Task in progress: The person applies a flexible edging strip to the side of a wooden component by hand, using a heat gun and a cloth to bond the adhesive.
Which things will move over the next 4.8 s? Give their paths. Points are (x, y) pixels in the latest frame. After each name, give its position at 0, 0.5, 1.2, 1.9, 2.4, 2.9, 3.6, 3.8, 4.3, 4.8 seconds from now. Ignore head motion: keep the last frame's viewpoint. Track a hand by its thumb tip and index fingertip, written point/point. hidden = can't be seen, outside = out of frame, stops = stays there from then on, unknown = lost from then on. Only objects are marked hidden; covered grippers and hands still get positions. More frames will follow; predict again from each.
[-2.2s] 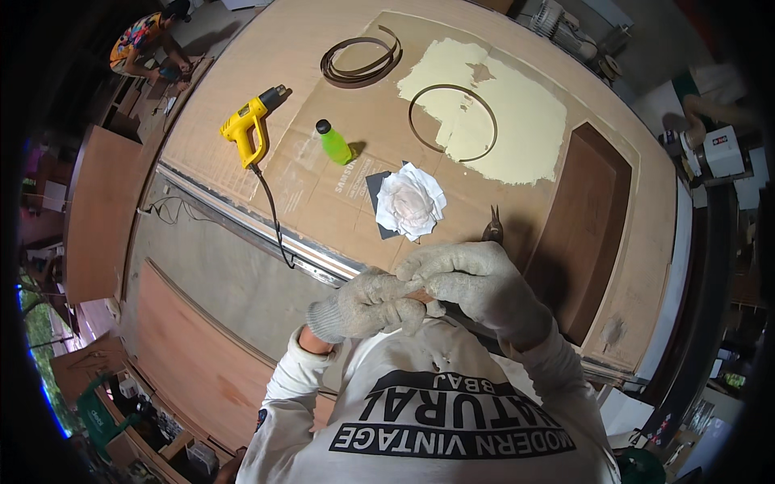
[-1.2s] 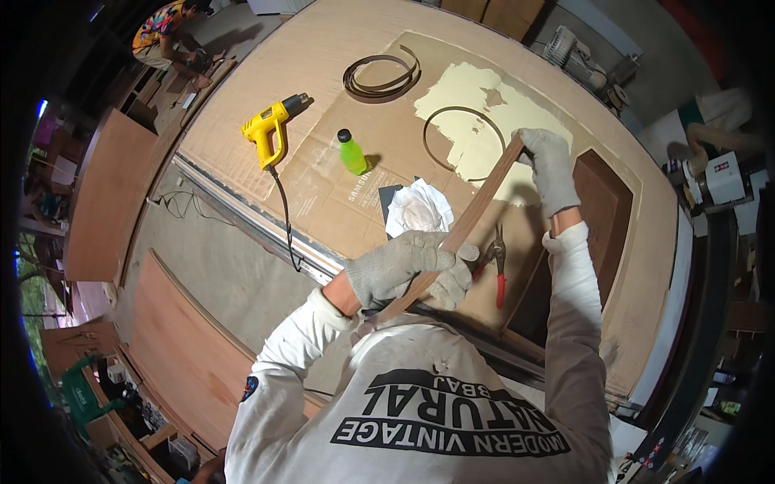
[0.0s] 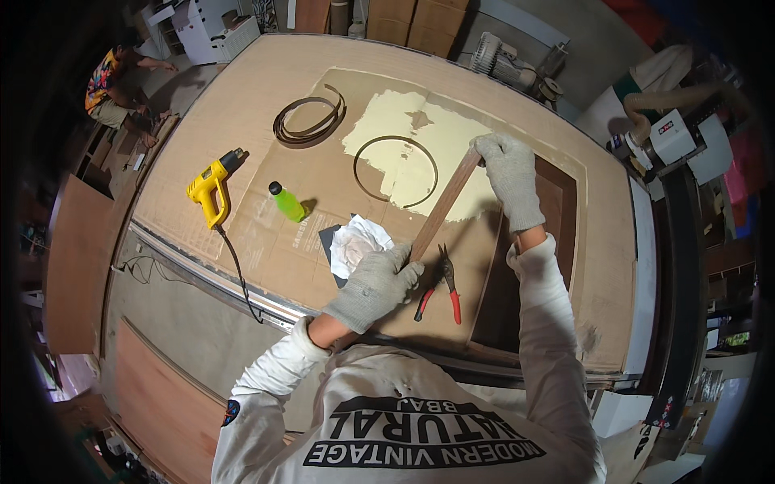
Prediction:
brown edging strip: (441, 211) (428, 229) (436, 212) (437, 220) (428, 228) (427, 224) (392, 240) (391, 238) (395, 245) (390, 251)
red-handled snips: (442, 278) (442, 278) (442, 278) (442, 278) (442, 278) (442, 278) (440, 274) (443, 274) (419, 303) (414, 303)
left hand: (423, 270)/(420, 257) (412, 272)/(414, 271) (421, 259)/(417, 264) (414, 276)/(416, 278) (400, 279)/(409, 275) (398, 284)/(408, 278) (394, 246)/(401, 241) (398, 241)/(402, 236) (406, 239)/(409, 241) (400, 247)/(402, 247)
right hand: (483, 143)/(478, 149) (465, 149)/(460, 154) (472, 136)/(467, 139) (470, 163)/(466, 167) (468, 170)/(456, 177) (469, 169)/(452, 160) (417, 311)/(452, 284) (436, 308)/(454, 283) (460, 353)/(438, 314) (454, 348)/(433, 308)

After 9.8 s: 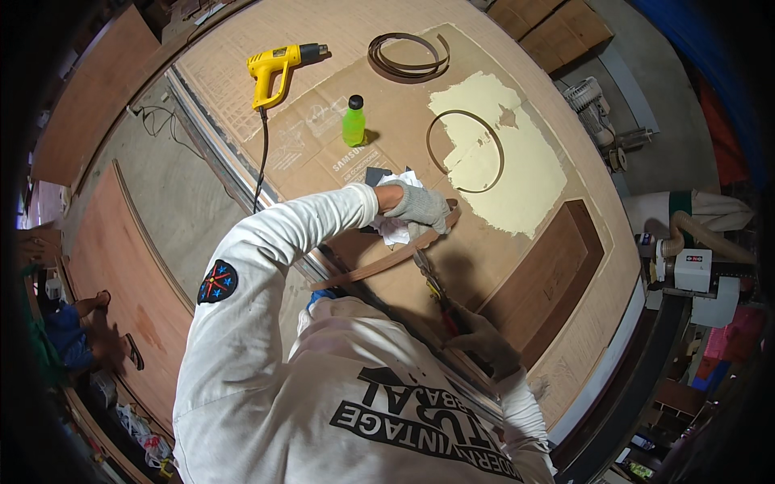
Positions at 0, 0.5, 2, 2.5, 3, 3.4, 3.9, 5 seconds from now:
brown edging strip: (432, 234) (432, 234) (445, 229) (449, 224) (450, 222) (448, 222) (450, 219) (460, 205)
red-handled snips: (436, 292) (434, 293) (438, 289) (437, 285) (434, 283) (432, 283) (431, 283) (437, 269)
left hand: (450, 230)/(443, 233) (448, 232)/(445, 236) (437, 230)/(431, 227) (435, 225)/(431, 224) (437, 227)/(432, 224) (438, 227)/(433, 225) (439, 226)/(434, 223) (457, 212)/(453, 210)
right hand: (451, 344)/(447, 302) (451, 345)/(445, 302) (465, 342)/(450, 298) (456, 342)/(448, 295) (455, 338)/(444, 296) (453, 338)/(443, 293) (452, 339)/(442, 294) (448, 305)/(445, 293)

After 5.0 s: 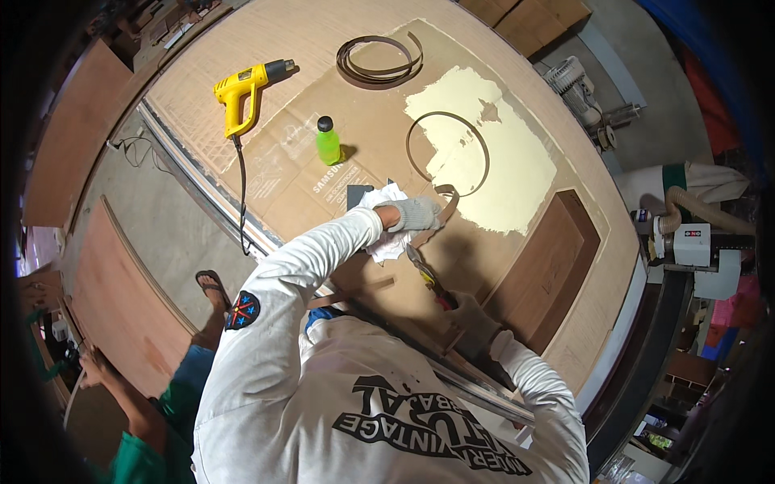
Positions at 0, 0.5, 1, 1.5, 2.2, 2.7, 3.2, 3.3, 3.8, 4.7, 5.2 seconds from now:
brown edging strip: (447, 212) (441, 202) (438, 212) (461, 216) (461, 216) (461, 216) (461, 216) (461, 216) (461, 216) (471, 187) (457, 196)
long curled brown edging strip: (345, 294) (345, 294) (345, 294) (345, 294) (345, 294) (209, 343) (199, 84) (240, 39) (374, 49) hidden hidden
red-handled snips: (430, 280) (455, 246) (459, 252) stops
left hand: (443, 223)/(440, 220) (411, 253)/(413, 244) (371, 282)/(374, 258) (294, 345)/(291, 337) (277, 355)/(265, 338) (231, 346)/(227, 335) (193, 157)/(191, 127) (221, 100)/(227, 73) (329, 61)/(337, 37) (270, 256)/(274, 233) (353, 255)/(389, 244)
right hand: (444, 316)/(440, 303) (448, 269)/(470, 250) (433, 230)/(426, 229) (419, 268)/(429, 245) (387, 322)/(380, 290) (383, 321)/(380, 291) (372, 324)/(377, 298) (366, 325)/(373, 298) (362, 317)/(372, 300) (467, 197)/(467, 193) (453, 203)/(455, 199)

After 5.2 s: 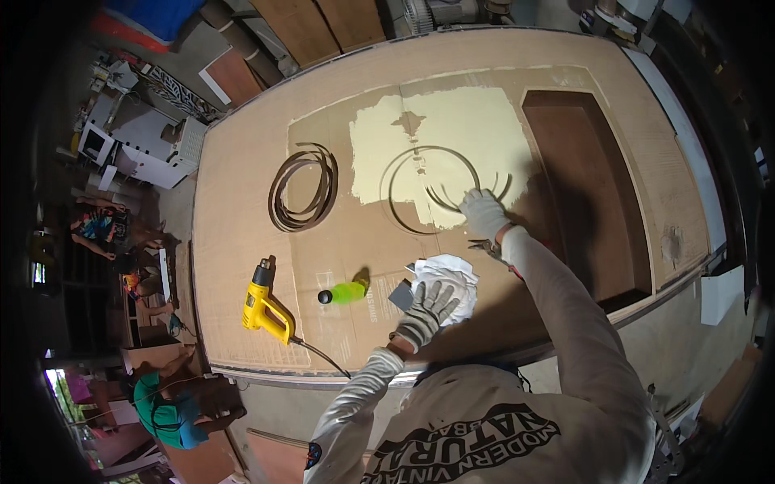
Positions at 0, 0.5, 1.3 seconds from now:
brown edging strip: (466, 208) (479, 172) hidden
ring-shaped brown edging strip: (434, 190) (456, 168) (404, 321)
white cloth: (444, 287) (381, 201) (368, 193)
dark gray sanding block: (402, 296) (355, 237) (370, 238)
left hand: (443, 329)/(458, 299) (396, 238)/(390, 210) (422, 351)/(416, 336)
right hand: (469, 217)/(467, 212) (476, 188)/(475, 185) (466, 266)/(471, 262)

